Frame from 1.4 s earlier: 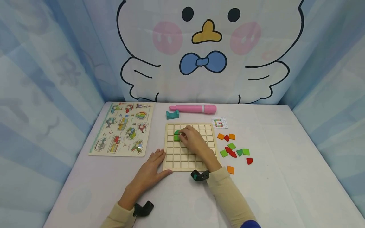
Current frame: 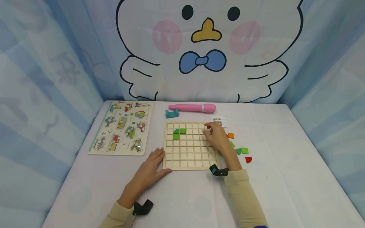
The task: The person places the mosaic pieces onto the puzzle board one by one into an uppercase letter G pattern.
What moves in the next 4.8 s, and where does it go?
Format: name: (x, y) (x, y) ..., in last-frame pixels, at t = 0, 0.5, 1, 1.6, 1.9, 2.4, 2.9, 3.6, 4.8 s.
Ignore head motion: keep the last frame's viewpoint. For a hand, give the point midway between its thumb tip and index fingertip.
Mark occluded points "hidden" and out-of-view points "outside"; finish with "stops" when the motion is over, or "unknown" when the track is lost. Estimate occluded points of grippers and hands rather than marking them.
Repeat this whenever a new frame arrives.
orange square tile: hidden hidden hidden (220, 134) (219, 131) (211, 128) (201, 127) (190, 131) (190, 132)
right hand: (205, 128) (214, 127) (220, 131) (220, 134) (220, 131) (211, 127) (202, 126) (192, 129) (191, 129)

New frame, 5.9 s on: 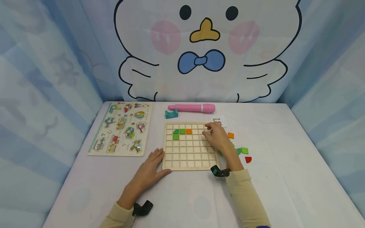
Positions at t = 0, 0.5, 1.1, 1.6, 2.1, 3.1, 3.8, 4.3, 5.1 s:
teal quarter-circle tile: hidden hidden (238, 152) (238, 152) (239, 150) (235, 140) (220, 133) (211, 130) (202, 130)
right hand: (205, 129) (216, 129) (231, 136) (237, 145) (238, 149) (234, 141) (220, 134) (211, 131) (203, 129)

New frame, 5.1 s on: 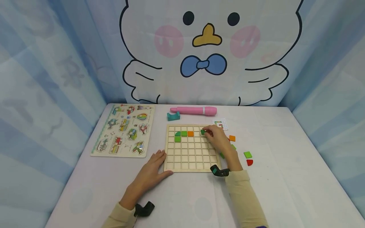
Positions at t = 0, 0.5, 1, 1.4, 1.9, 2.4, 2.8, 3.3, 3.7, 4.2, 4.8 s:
right hand: (204, 131) (200, 132) (198, 133) (197, 133) (197, 133) (199, 132) (204, 130) (213, 128) (219, 127) (228, 129) (231, 135)

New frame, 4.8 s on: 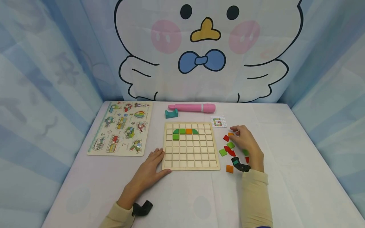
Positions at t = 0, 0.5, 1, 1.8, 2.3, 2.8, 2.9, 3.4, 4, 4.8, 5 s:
orange square tile: (231, 135) (231, 134) (228, 131) (211, 129) (202, 130) (194, 132) (192, 133) (184, 137) (177, 141) stops
right hand: (230, 132) (231, 134) (228, 130) (213, 128) (204, 129) (196, 131) (194, 132) (186, 136) (179, 140) stops

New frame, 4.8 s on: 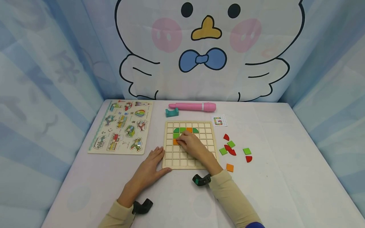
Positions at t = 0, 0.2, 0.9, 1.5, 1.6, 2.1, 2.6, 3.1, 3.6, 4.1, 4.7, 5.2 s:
right hand: (178, 141) (178, 140) (181, 137) (183, 135) (184, 134) (192, 134) (202, 134) (213, 130) (223, 130) (229, 132) (230, 138) (231, 138)

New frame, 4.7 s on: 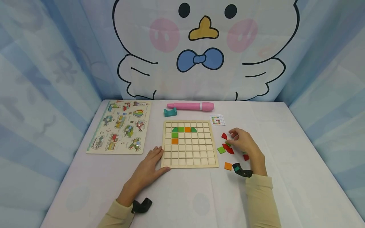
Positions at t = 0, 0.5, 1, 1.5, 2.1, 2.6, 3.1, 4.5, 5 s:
green square tile: (229, 143) (230, 141) (230, 139) (230, 136) (222, 132) (207, 134) (199, 135) (179, 144) (175, 146)
right hand: (228, 137) (229, 137) (229, 138) (230, 136) (223, 132) (208, 134) (200, 136) (181, 143) (177, 145)

